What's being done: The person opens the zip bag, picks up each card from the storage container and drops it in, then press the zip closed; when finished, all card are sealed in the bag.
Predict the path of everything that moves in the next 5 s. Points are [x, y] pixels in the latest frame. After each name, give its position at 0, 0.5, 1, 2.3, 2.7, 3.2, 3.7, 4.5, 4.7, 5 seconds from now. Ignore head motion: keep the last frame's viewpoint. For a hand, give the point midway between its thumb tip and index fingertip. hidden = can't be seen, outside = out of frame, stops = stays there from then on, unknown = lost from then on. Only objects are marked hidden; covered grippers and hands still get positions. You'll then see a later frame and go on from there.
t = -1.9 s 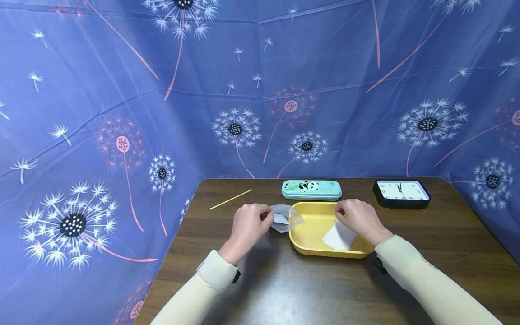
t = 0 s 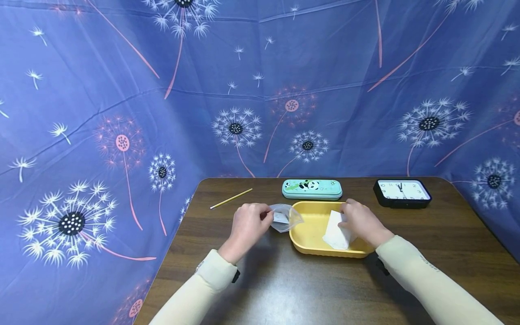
white card: [336, 227] [331, 223] [315, 207] [285, 215] [281, 215] [280, 217] hidden hidden hidden hidden
right hand: [346, 222] [343, 217] [332, 209] [298, 220] [292, 219] [291, 220] [293, 218] [335, 208] [343, 214] [348, 228]

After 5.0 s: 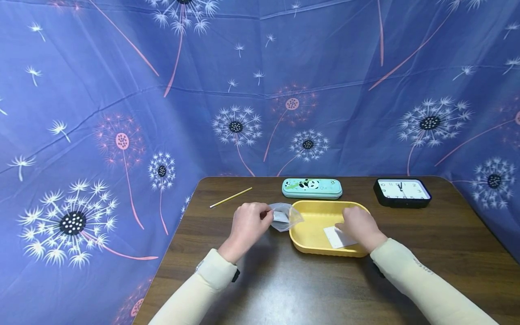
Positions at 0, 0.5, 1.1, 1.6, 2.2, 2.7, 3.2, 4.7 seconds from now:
white card: [340, 237] [336, 235] [334, 232] [332, 231] [322, 218] [302, 212] [285, 215] [275, 214]
right hand: [348, 228] [346, 240] [351, 232] [345, 219] [332, 213] [317, 207] [303, 216] [286, 217]

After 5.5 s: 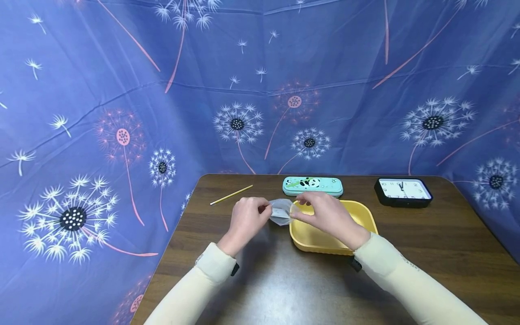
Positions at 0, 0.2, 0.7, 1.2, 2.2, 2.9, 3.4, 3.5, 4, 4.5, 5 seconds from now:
clear plastic zip bag: [280, 212] [281, 210] [269, 213] [264, 218] [261, 223] [261, 223] [261, 221] [261, 221] [263, 218] [265, 218] [262, 233]
left hand: [274, 209] [273, 206] [259, 197] [251, 205] [254, 207] [256, 206] [253, 206] [253, 206] [252, 204] [252, 204] [247, 218]
right hand: [299, 210] [299, 216] [291, 207] [286, 206] [260, 206] [258, 206] [265, 206] [268, 206] [284, 206] [293, 206] [293, 221]

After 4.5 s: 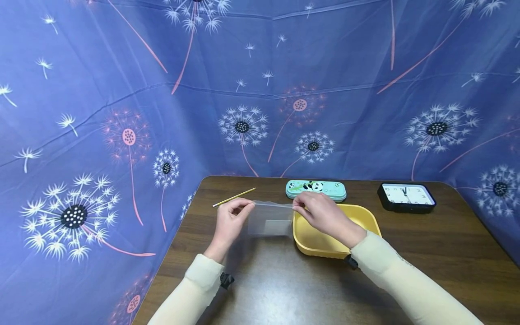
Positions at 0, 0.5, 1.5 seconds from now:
clear plastic zip bag: [271, 220] [268, 236] [266, 238]
left hand: [258, 206] [252, 221] [254, 212]
right hand: [299, 209] [299, 224] [293, 210]

